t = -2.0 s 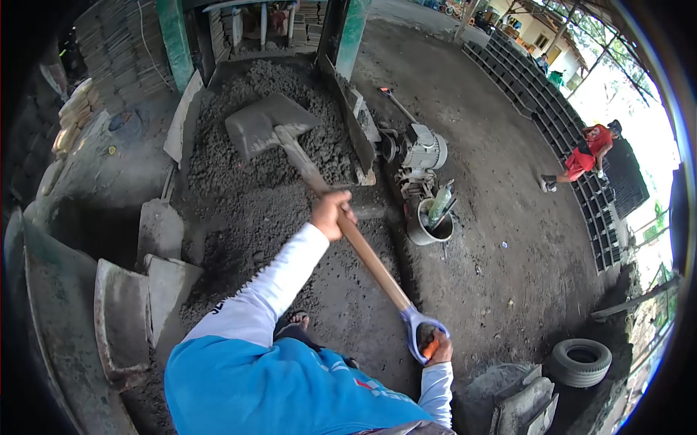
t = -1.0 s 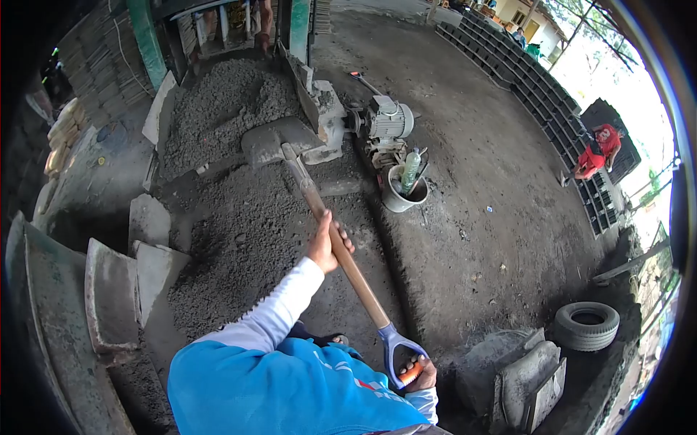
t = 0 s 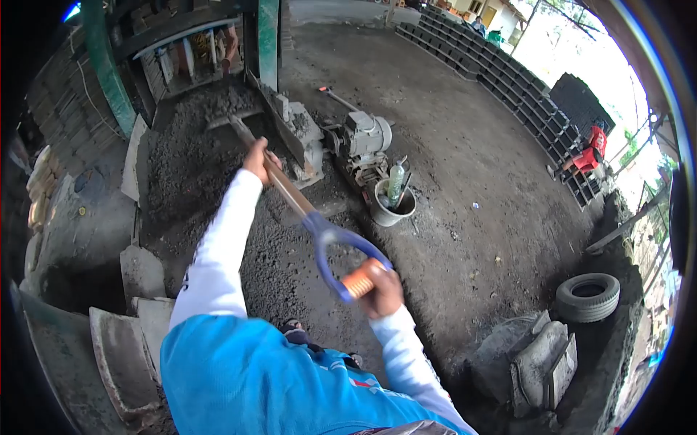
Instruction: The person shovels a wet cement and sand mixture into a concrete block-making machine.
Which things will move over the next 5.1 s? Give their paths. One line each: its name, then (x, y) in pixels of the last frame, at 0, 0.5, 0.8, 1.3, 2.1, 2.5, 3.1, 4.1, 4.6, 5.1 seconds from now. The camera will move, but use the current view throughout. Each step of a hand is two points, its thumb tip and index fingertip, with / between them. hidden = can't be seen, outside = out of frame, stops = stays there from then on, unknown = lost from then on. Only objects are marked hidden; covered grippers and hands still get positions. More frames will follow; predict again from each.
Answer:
shovel with wooden shaft and blue D-grip: (278, 177) (313, 212) (354, 232) (263, 199) (244, 162) (274, 317) (344, 422) (314, 402) (271, 268) (258, 275)
left hand: (264, 138)/(267, 151) (281, 159)/(297, 179) (319, 202)/(353, 215) (221, 194)/(272, 183) (222, 136)/(223, 141) (260, 302)/(268, 306) (342, 427)/(346, 424) (302, 386)/(307, 381) (314, 384)/(315, 382) (343, 406)/(344, 406)
right hand: (372, 270)/(363, 265) (474, 321)/(466, 311) (632, 267)/(632, 261) unknown

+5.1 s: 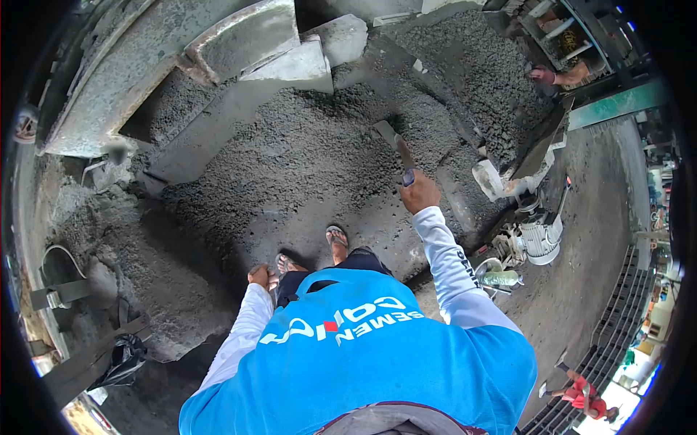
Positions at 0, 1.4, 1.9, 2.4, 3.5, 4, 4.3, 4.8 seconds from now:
shovel with wooden shaft and blue D-grip: (404, 153) (292, 280) (292, 247) (299, 207) (266, 274) (183, 286) (220, 291) (209, 277)
left hand: (267, 264)/(266, 265) (265, 228)/(276, 234) (264, 215)/(270, 220) (281, 181)/(284, 188) (236, 272)/(249, 273) (171, 377)/(183, 368) (244, 382)/(254, 378) (227, 350)/(232, 344)
right hand: (406, 185)/(412, 178) (372, 370)/(373, 361) (390, 288)/(396, 286) (395, 253)/(400, 248) (265, 226)/(260, 241) (196, 227)/(202, 227) (218, 285)/(222, 285) (204, 274)/(210, 276)

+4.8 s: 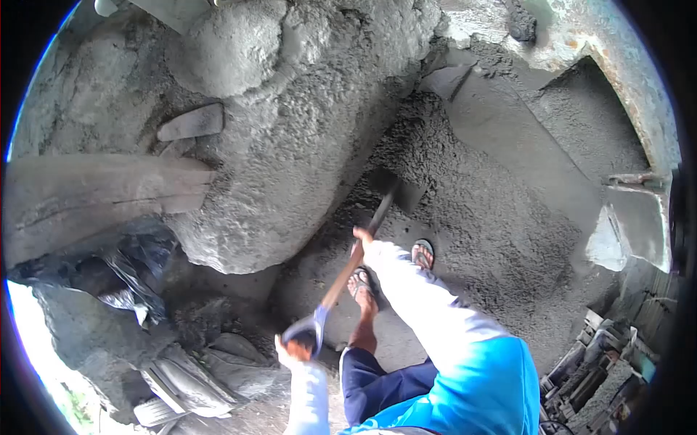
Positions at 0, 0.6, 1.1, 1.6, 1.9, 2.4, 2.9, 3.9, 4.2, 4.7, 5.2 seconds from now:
shovel with wooden shaft and blue D-grip: (359, 252) (432, 296) (605, 400) (507, 359) (332, 316) (346, 259) (378, 288) hidden (561, 420) (326, 321) (376, 285)
left hand: (275, 339)/(290, 344) (283, 330)/(298, 348) (566, 382)/(556, 386) (316, 319)/(327, 342) (228, 377)/(238, 389) (275, 324)/(290, 333) (265, 337)/(279, 352) outside (459, 411)/(445, 410) (233, 387)/(242, 390) (297, 336)/(305, 348)
right hand: (353, 233)/(357, 246) (433, 272)/(431, 276) (613, 384)/(610, 382) (537, 338)/(534, 338) (317, 307)/(319, 310) (346, 235)/(347, 239) (377, 272)/(377, 274) outside/(585, 434) (581, 399)/(577, 397) (307, 322)/(307, 327) (373, 267)/(373, 270)

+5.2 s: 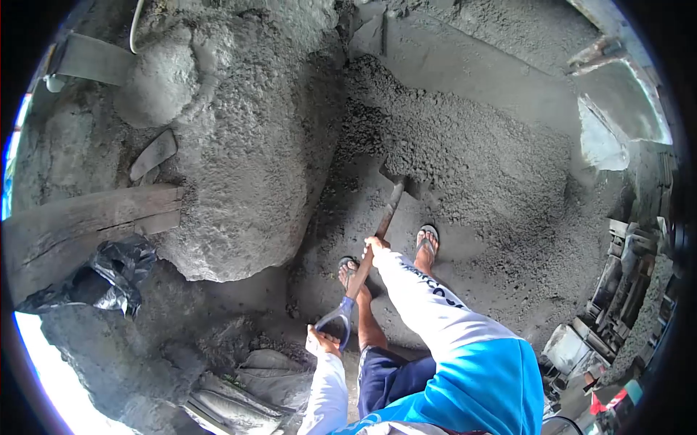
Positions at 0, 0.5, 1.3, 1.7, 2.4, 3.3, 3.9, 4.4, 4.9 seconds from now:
shovel with wooden shaft and blue D-grip: (371, 252) (443, 287) hidden (623, 385) hidden (624, 186) (515, 79) (524, 195) (479, 141)
left hand: (306, 325)/(319, 336) (316, 334)/(327, 351) unknown
right hand: (365, 237)/(367, 241) (442, 267)/(441, 271) unknown

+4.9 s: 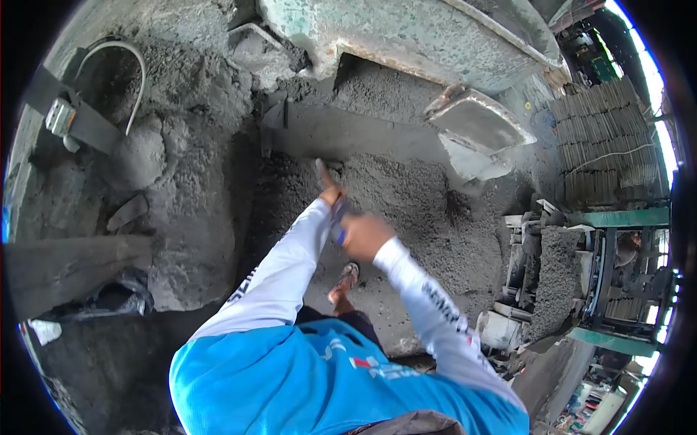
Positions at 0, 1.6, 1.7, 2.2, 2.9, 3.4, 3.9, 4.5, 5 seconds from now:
shovel with wooden shaft and blue D-grip: (332, 194) (328, 279) (327, 287) (345, 330) (561, 353) (539, 322) (515, 345) (562, 319) (543, 348)
left hand: (348, 189)/(348, 195) (330, 276)/(331, 276) (328, 282)/(330, 282) (346, 324)/(342, 326) (563, 347)/(559, 344) (542, 333)/(536, 331) (521, 360)/(519, 359) (561, 319)/(559, 316) (550, 359)/(548, 356)
right hand: (348, 234)/(351, 229) (346, 339)/(344, 339) (347, 348)/(345, 349) (340, 402)/(339, 404) (501, 401)/(504, 403) (439, 369)/(445, 366) (419, 424)/(419, 420) (517, 374)/(514, 375) (452, 415)/(450, 412)

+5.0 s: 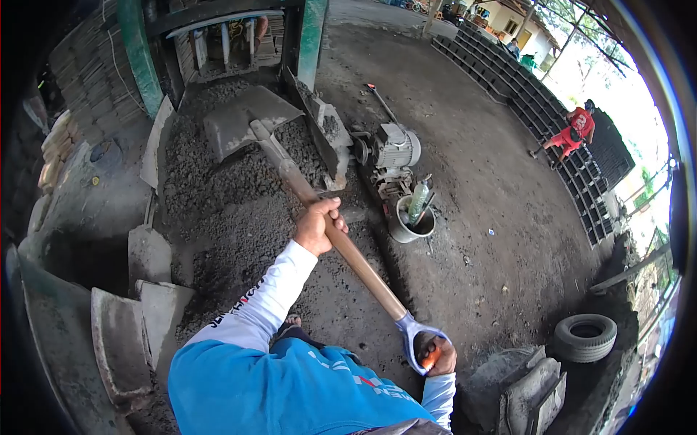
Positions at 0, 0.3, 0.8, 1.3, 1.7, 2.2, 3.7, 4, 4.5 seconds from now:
shovel with wooden shaft and blue D-grip: (319, 212) (362, 251) (323, 205) (287, 180) (288, 189) (302, 200) (301, 222) (296, 221) (293, 219)
left hand: (336, 199)/(330, 209) (387, 247)/(381, 257) (331, 190)/(325, 194) (296, 158)/(293, 162) (296, 169)/(295, 178) (294, 280)/(298, 293) (438, 358)/(433, 379) stops
right hand: (439, 341)/(435, 340) (471, 379)/(466, 383) (430, 343)/(427, 346) (373, 308)/(369, 311) (374, 318)/(366, 318) (386, 313)/(379, 314) (374, 323)/(356, 323) stops

